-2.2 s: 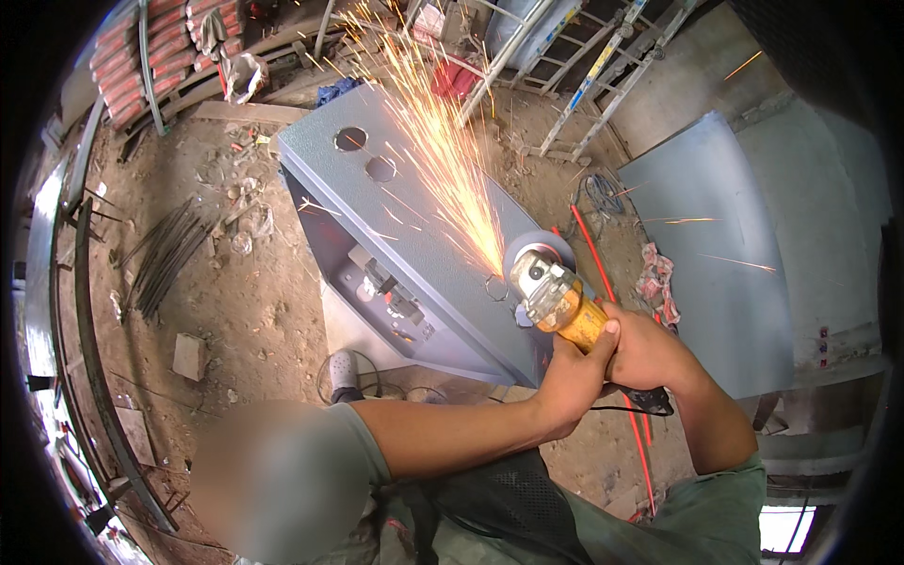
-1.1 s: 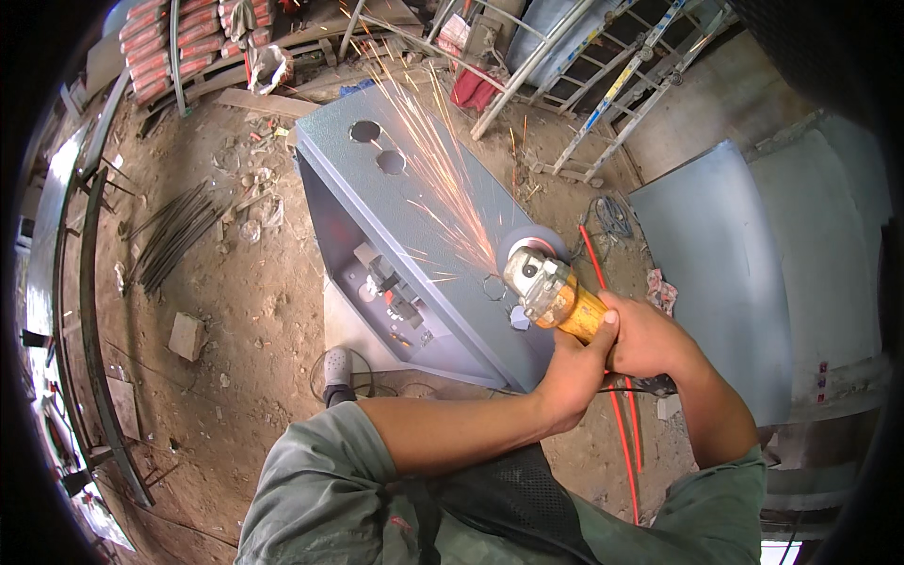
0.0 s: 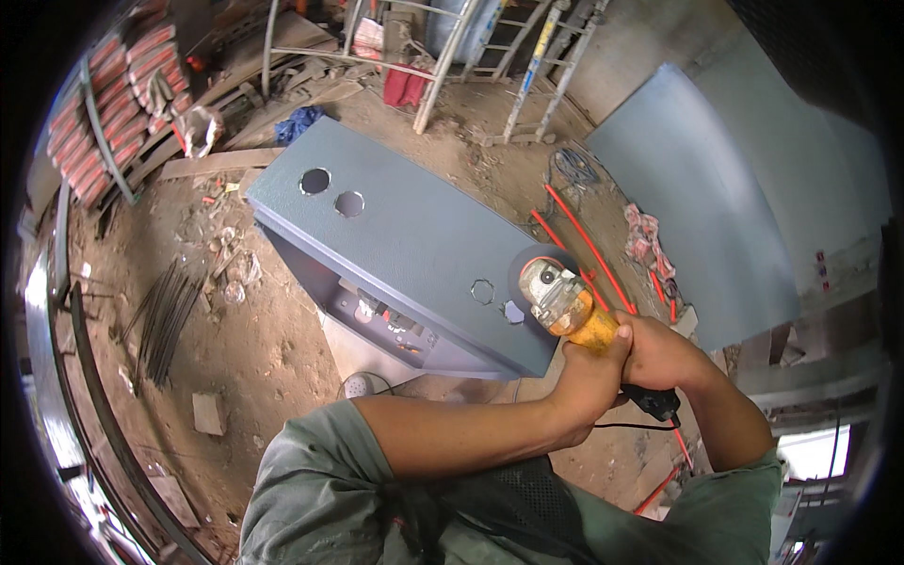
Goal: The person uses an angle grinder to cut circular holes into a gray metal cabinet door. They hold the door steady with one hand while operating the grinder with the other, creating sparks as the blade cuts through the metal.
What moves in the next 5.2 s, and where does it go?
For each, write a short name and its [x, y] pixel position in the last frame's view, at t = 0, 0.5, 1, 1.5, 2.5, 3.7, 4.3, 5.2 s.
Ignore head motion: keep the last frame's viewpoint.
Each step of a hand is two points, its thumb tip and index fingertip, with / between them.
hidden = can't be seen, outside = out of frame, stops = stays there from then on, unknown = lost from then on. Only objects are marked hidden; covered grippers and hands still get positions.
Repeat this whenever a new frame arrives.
yellow angle grinder: [583, 322] [577, 336] [575, 336] [573, 341] [569, 344] [573, 340] [572, 325] [574, 322]
left hand: [628, 324]/[612, 335] [621, 338]/[609, 357] [615, 340]/[612, 361] [612, 346]/[610, 370] [611, 352]/[606, 373] [612, 343]/[610, 364] [611, 323]/[606, 342] [610, 317]/[608, 333]
right hand: [602, 367]/[601, 338] [588, 391]/[591, 357] [587, 392]/[590, 359] [585, 397]/[588, 364] [578, 402]/[580, 373] [585, 396]/[595, 364] [593, 375]/[597, 342] [598, 361]/[600, 335]

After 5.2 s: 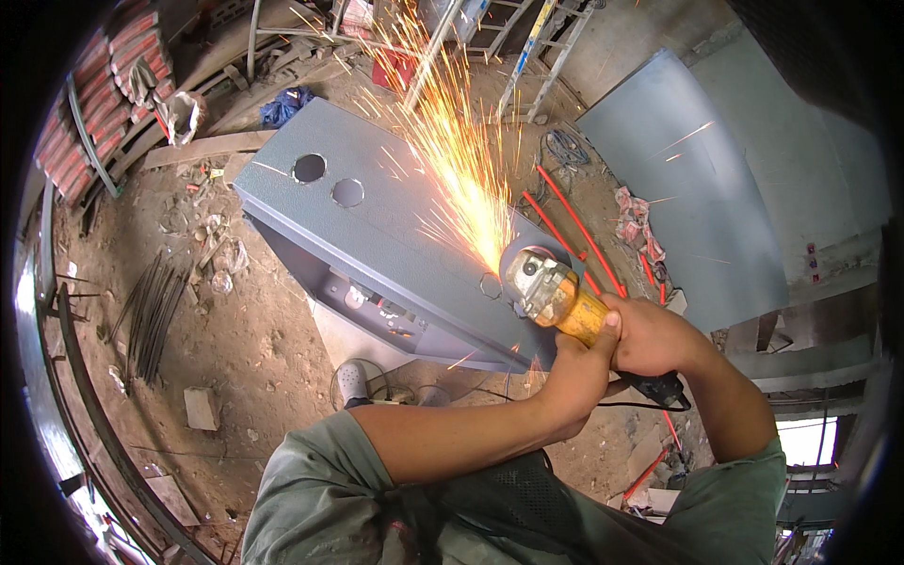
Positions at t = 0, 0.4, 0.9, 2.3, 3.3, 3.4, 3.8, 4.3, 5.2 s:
yellow angle grinder: [573, 311] [576, 302] [571, 294] [573, 288] [563, 277] [563, 277] [571, 286] [595, 326] [575, 351]
left hand: [611, 308]/[607, 322] [615, 304]/[608, 310] [609, 294]/[603, 292] [608, 288]/[602, 281] [603, 275]/[599, 264] [603, 275]/[599, 264] [611, 285]/[599, 279] [638, 327]/[633, 332] [616, 354]/[616, 368]
right hand: [598, 351]/[599, 324] [603, 343]/[606, 316] [599, 331]/[599, 302] [607, 314]/[599, 292] [600, 299]/[593, 275] [602, 298]/[593, 275] [605, 309]/[596, 288] [617, 376]/[608, 348] [587, 408]/[577, 379]

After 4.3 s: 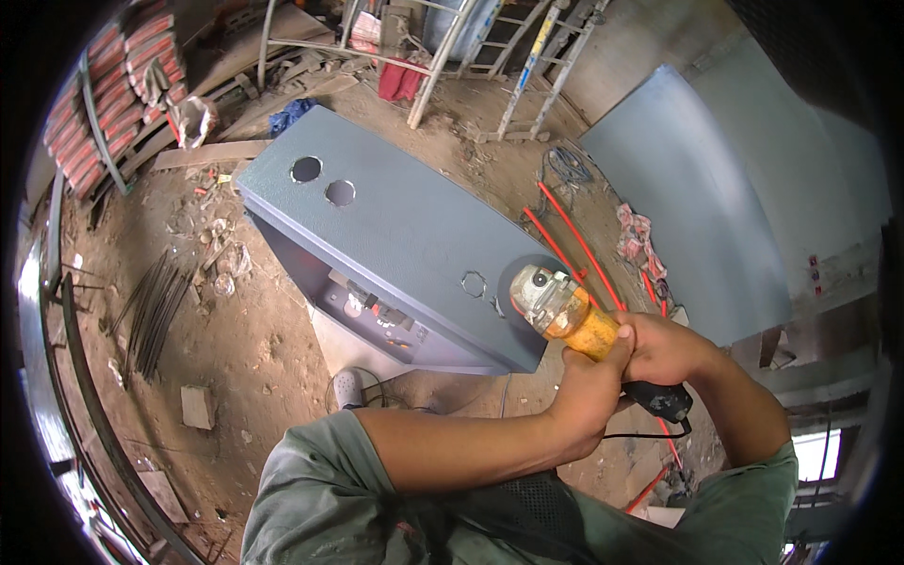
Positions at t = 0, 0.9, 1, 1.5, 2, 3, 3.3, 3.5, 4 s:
yellow angle grinder: [582, 325] [561, 349] [559, 348] [566, 350] [656, 444] [533, 536] [517, 451] [509, 422] [505, 410]
left hand: [624, 323]/[622, 332] [601, 348]/[603, 367] [600, 348]/[602, 368] [603, 369]/[584, 382] [535, 520]/[557, 474] [357, 538]/[425, 511] [321, 361]/[379, 358] [343, 307]/[385, 303] [350, 308]/[383, 308]
right hand: [605, 376]/[597, 348] [573, 406]/[564, 378] [571, 406]/[563, 377] [549, 407]/[555, 364] [621, 474]/[631, 419] [487, 531]/[503, 520] [471, 458]/[494, 453] [459, 438]/[485, 434] [454, 428]/[480, 424]

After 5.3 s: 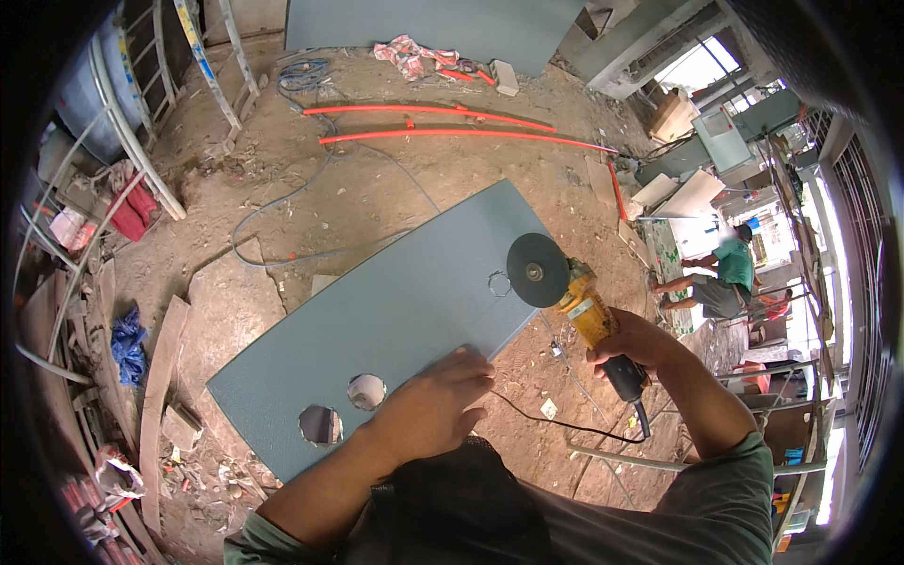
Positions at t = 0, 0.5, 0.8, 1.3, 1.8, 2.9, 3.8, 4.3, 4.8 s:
yellow angle grinder: [588, 312] [587, 312] [586, 312] [586, 311] [585, 308] [590, 298] stops
right hand: [591, 358]/[587, 333] [591, 358]/[586, 334] [590, 358]/[587, 333] [589, 355]/[581, 331] [591, 356]/[584, 332] [601, 345]/[592, 316] [600, 341]/[590, 314] stops

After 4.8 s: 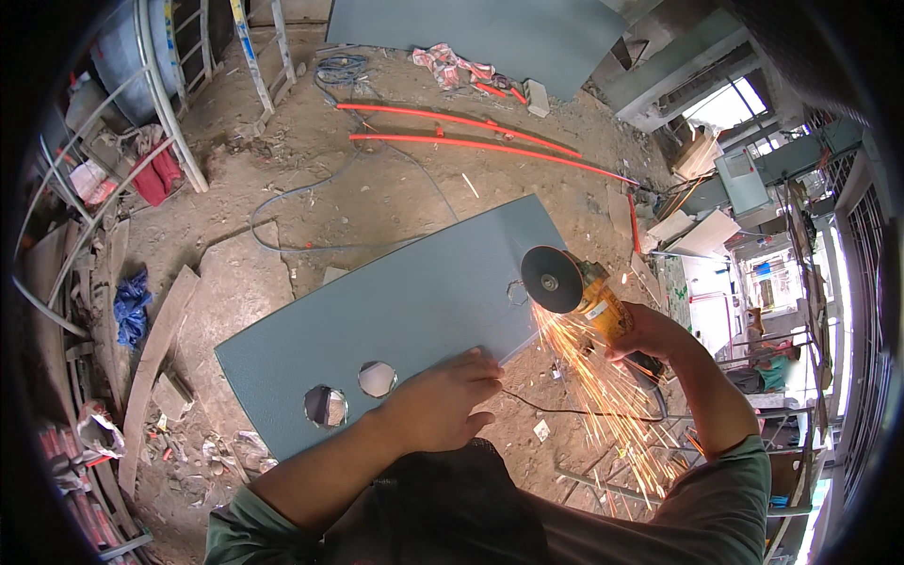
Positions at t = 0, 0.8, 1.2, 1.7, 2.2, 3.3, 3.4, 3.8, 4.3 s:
yellow angle grinder: [603, 312] [603, 308] [602, 298] [636, 322] [658, 298] [623, 329] [619, 328] [607, 328] [605, 326]
left hand: [486, 419]/[495, 390] [486, 420]/[496, 388] [487, 419]/[496, 387] [539, 408]/[522, 374] [686, 322]/[662, 320] [660, 320]/[677, 330] [656, 319]/[674, 329] [642, 319]/[663, 328] [642, 315]/[665, 325]
right hand: [609, 355]/[604, 332] [610, 352]/[605, 330] [611, 342]/[605, 319] [625, 358]/[613, 332] [642, 326]/[643, 304] [667, 390]/[664, 334] [664, 390]/[661, 332] [655, 389]/[648, 330] [655, 386]/[646, 325]

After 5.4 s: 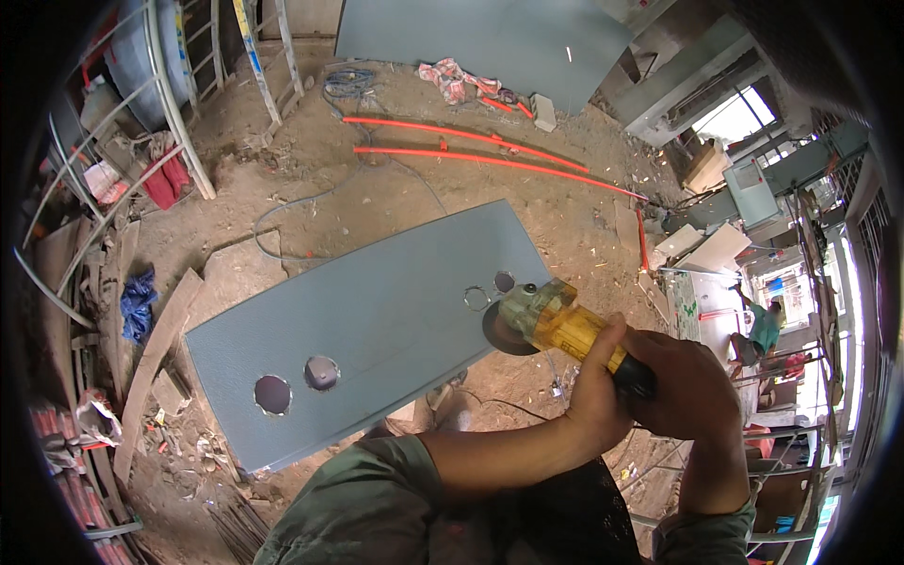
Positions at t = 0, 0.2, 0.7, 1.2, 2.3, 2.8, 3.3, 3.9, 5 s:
yellow angle grinder: [572, 331] [574, 337] [566, 344] [558, 344] [555, 343] [554, 342] [576, 328] [556, 319] [558, 318]
left hand: [613, 315]/[643, 328] [619, 326]/[644, 339] [612, 335]/[635, 348] [608, 334]/[630, 345] [603, 331]/[625, 342] [602, 332]/[620, 345] [621, 339]/[620, 350] [603, 326]/[586, 340] [606, 325]/[616, 338]
right hand: [627, 397]/[622, 336] [626, 406]/[621, 345] [611, 418]/[607, 346] [607, 418]/[600, 349] [606, 418]/[603, 354] [608, 420]/[602, 355] [604, 419]/[601, 347] [596, 400]/[577, 341] [602, 397]/[583, 339]

